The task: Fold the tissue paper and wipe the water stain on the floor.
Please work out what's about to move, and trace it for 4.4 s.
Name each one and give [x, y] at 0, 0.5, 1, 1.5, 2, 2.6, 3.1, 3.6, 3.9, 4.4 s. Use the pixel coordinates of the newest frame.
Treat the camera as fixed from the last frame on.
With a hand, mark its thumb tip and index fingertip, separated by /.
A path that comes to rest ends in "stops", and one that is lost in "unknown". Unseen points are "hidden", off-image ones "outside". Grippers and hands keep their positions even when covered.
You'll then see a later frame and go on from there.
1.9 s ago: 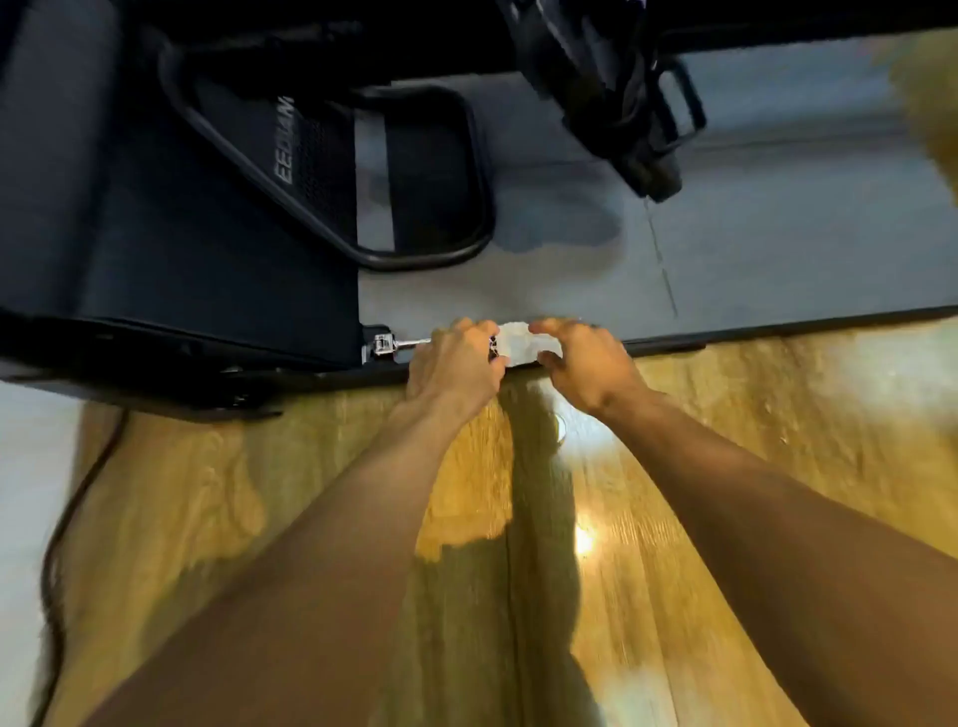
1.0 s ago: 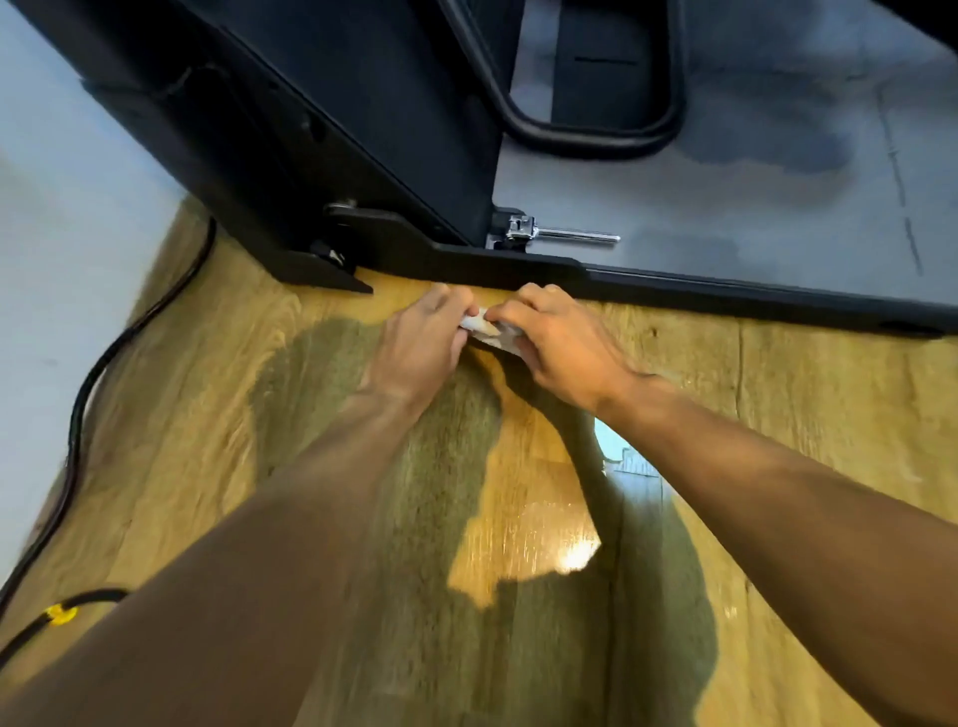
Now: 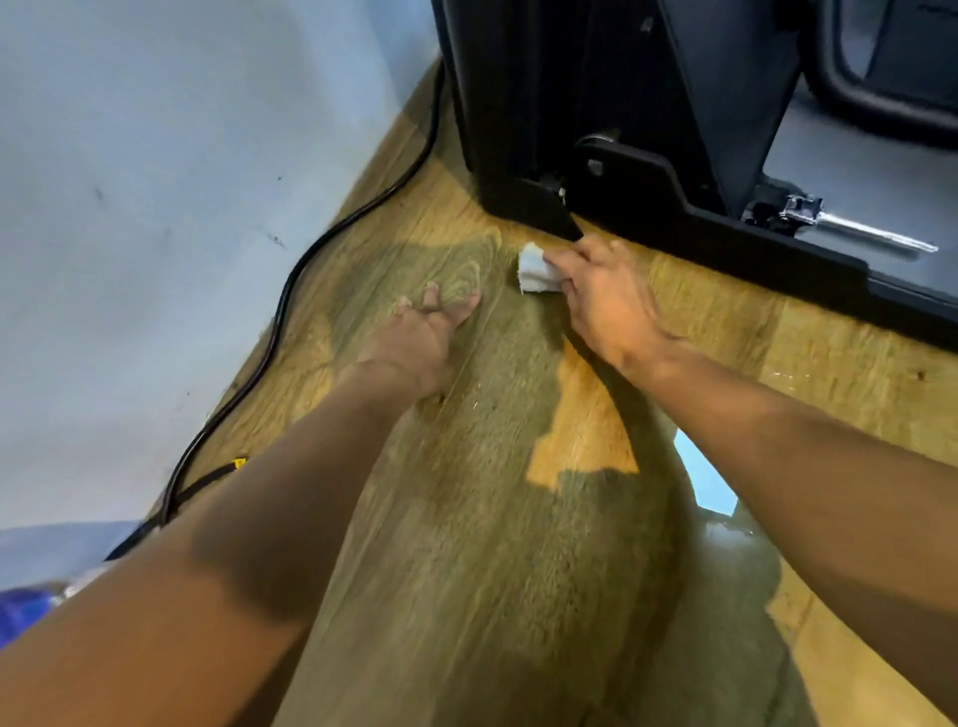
white tissue paper: [540, 270] [492, 283] [469, 349] [494, 416] [541, 410] [629, 298] [634, 289] [645, 289] [659, 286] [597, 380]
left hand: [439, 346]/[474, 282] [376, 397]/[392, 334] [377, 389]/[394, 332] [415, 396]/[407, 362] [445, 421]/[437, 343] [486, 440]/[489, 334] stops
right hand: [568, 295]/[545, 266] [522, 289]/[500, 269] [495, 379]/[474, 354] [528, 428]/[498, 402] [588, 416]/[563, 390] [653, 317]/[639, 292] [666, 295]/[650, 270] [669, 326]/[652, 293] [685, 308]/[673, 275] [631, 404]/[610, 371]

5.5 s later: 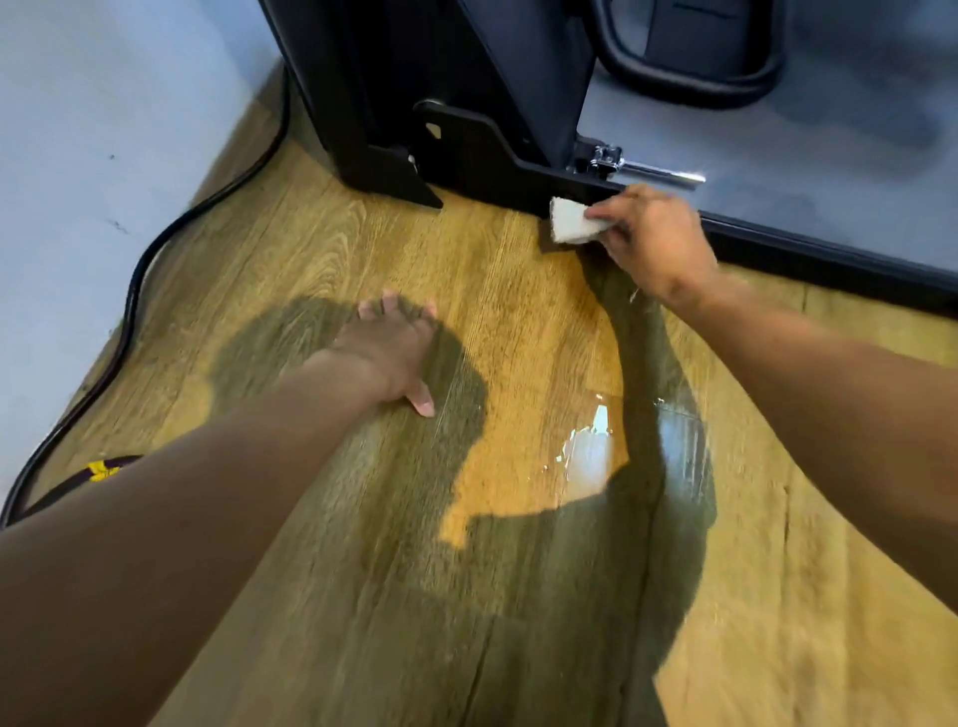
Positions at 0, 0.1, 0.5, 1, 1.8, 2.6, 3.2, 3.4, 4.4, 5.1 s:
white tissue paper: [576, 222] [568, 233] [553, 276] [543, 332] [527, 555] [653, 260] [612, 321] [596, 420] [609, 533] [727, 261]
left hand: [428, 412]/[431, 295] [427, 413]/[429, 296] [426, 414]/[429, 296] [426, 415]/[428, 297] [424, 415]/[430, 299] [487, 407]/[499, 310] [484, 412]/[496, 312] [484, 411]/[496, 313] [523, 429]/[560, 310] [556, 421]/[583, 302]
right hand: [606, 232]/[589, 208] [601, 238]/[585, 217] [581, 272]/[573, 248] [575, 335]/[559, 310] [577, 567]/[549, 548] [692, 256]/[680, 235] [643, 338]/[631, 315] [643, 423]/[620, 400] [657, 537]/[633, 507] [758, 271]/[746, 250]

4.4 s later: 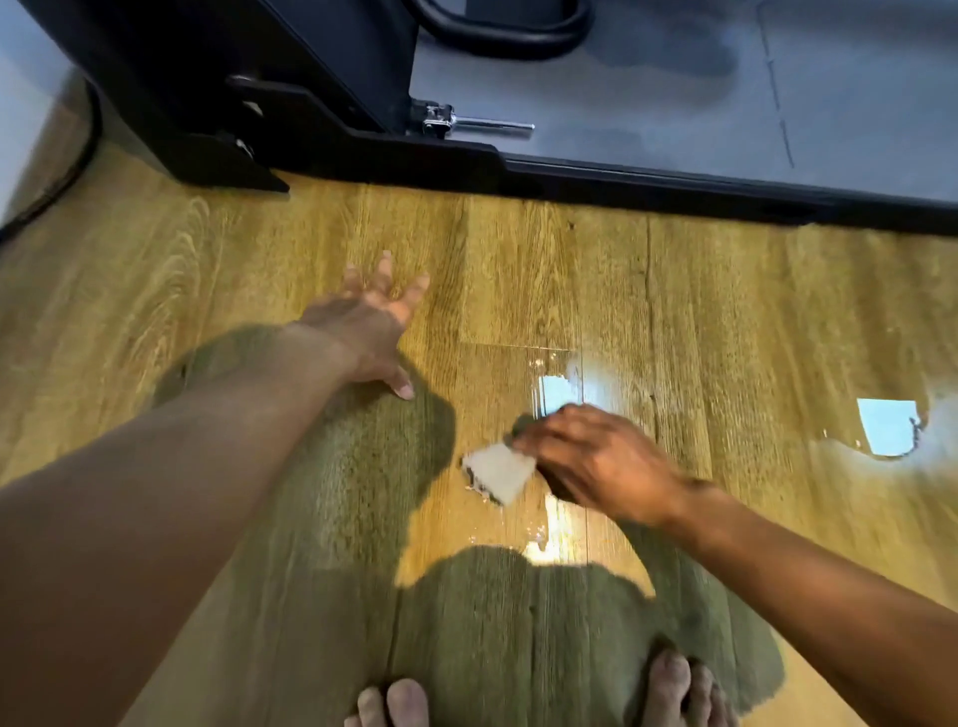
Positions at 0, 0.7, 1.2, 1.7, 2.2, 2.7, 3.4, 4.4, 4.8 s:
white tissue paper: [498, 471] [568, 200] [547, 263] [544, 327] [543, 375] [548, 460] [605, 277] [579, 434] [575, 501]
left hand: [407, 393]/[422, 272] [437, 379]/[444, 260] [439, 378]/[445, 259] [435, 379]/[445, 258] [435, 379]/[443, 262] [510, 384]/[498, 268] stops
right hand: [543, 464]/[514, 441] [595, 204]/[583, 187] [570, 258]/[559, 239] [575, 321]/[561, 298] [581, 368]/[565, 350] [603, 497]/[577, 474] [638, 280]/[622, 272] [614, 438]/[596, 430] [620, 514]/[598, 502]

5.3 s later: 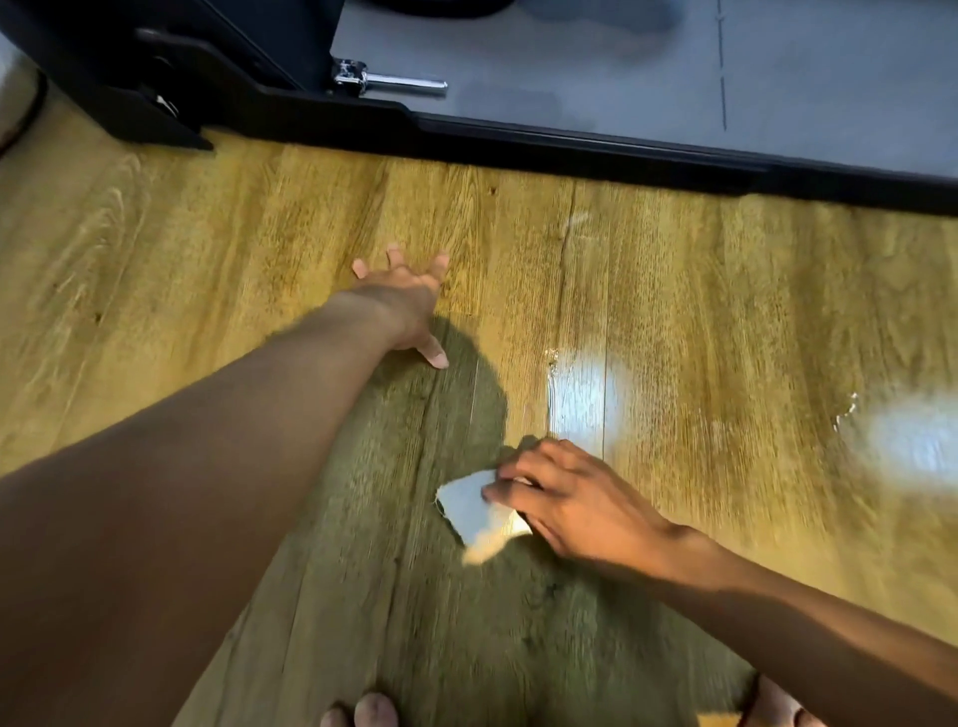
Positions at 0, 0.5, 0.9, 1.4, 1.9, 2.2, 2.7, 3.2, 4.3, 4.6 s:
white tissue paper: [477, 507] [521, 410] [526, 378] [536, 359] [536, 357] [559, 249] [562, 237] [575, 237] [588, 314] [567, 465]
left hand: [441, 363]/[441, 244] [429, 360]/[478, 243] [431, 362]/[475, 248] [430, 362]/[476, 246] [429, 365]/[477, 248] [430, 365]/[476, 246] [426, 365]/[475, 245] [427, 364]/[478, 246] [430, 361]/[479, 248] [454, 354]/[490, 266]
right hand: [524, 507]/[493, 492] [567, 416]/[542, 395] [570, 386]/[551, 364] [572, 391]/[554, 372] [576, 363]/[560, 348] [588, 256]/[575, 239] [594, 244]/[582, 226] [612, 240]/[599, 223] [628, 318]/[612, 295] [608, 461]/[586, 438]

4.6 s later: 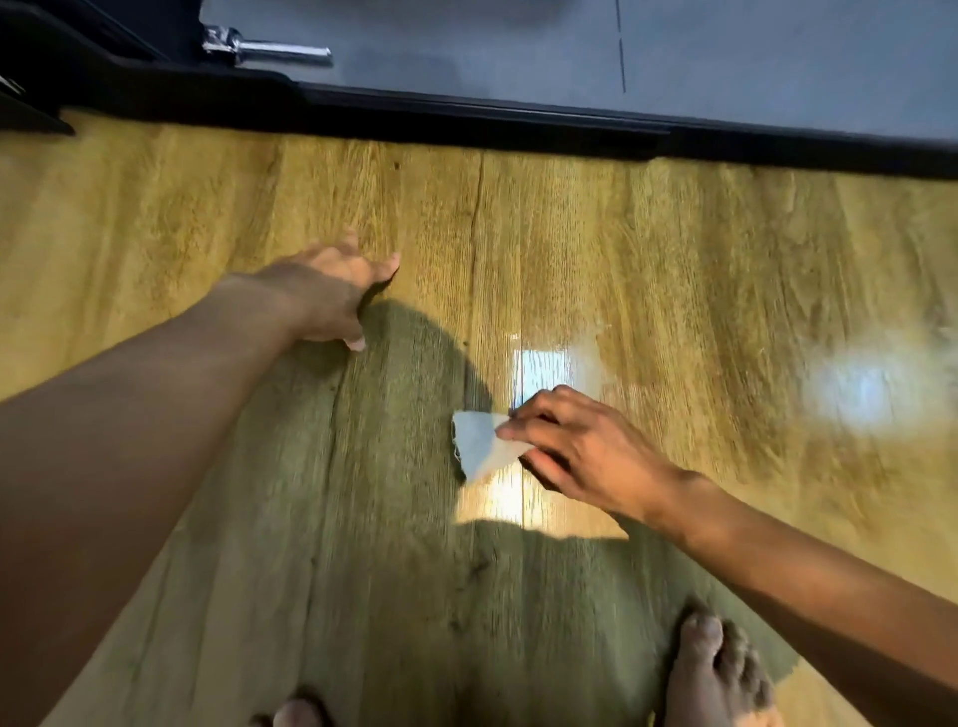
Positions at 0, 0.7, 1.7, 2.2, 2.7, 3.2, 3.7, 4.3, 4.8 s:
white tissue paper: [485, 444] [504, 408] [511, 265] [562, 172] [558, 252] [561, 340] [570, 456] [589, 414] [578, 321]
left hand: [365, 340]/[397, 245] [436, 384]/[422, 269] [466, 389]/[459, 256] [467, 391]/[458, 257] [468, 388]/[460, 257] [466, 389]/[460, 262] [468, 389]/[469, 256] [501, 399]/[514, 265] [496, 402]/[518, 261]
right hand: [525, 435]/[503, 414] [547, 413]/[523, 383] [544, 259]/[527, 239] [587, 178]/[578, 160] [593, 255]/[578, 240] [601, 345]/[581, 329] [618, 452]/[588, 440] [629, 412]/[608, 392] [614, 312]/[596, 288]

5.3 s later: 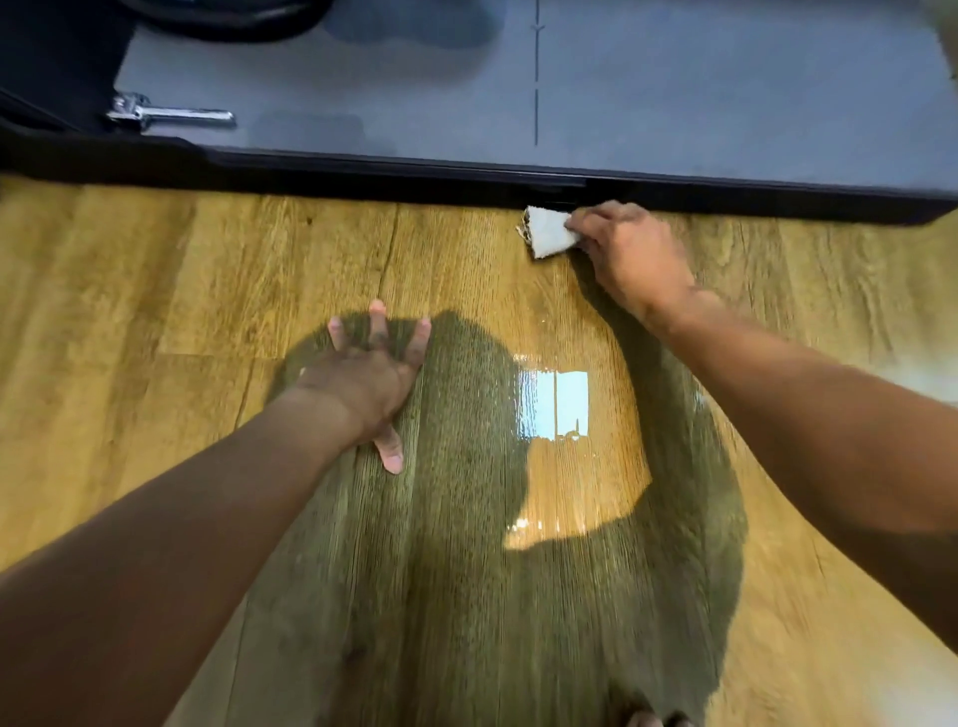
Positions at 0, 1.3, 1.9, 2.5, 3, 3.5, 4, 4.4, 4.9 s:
white tissue paper: [551, 231] [523, 406] [521, 332] [592, 231] [580, 263] [569, 350] [553, 467] [552, 487] [546, 280]
left hand: [394, 464]/[422, 313] [394, 467]/[425, 317] [458, 443]/[471, 303] [452, 442]/[466, 301] [464, 443]/[470, 305] [458, 438]/[472, 301] [449, 446]/[476, 305] [483, 446]/[519, 322] [499, 443]/[521, 319]
right hand: [580, 235]/[570, 215] [562, 408]/[545, 386] [552, 318]/[541, 298] [615, 232]/[602, 216] [614, 269]/[601, 253] [611, 375]/[593, 355] [598, 475]/[574, 454] [600, 499]/[578, 472] [583, 271]/[565, 252]

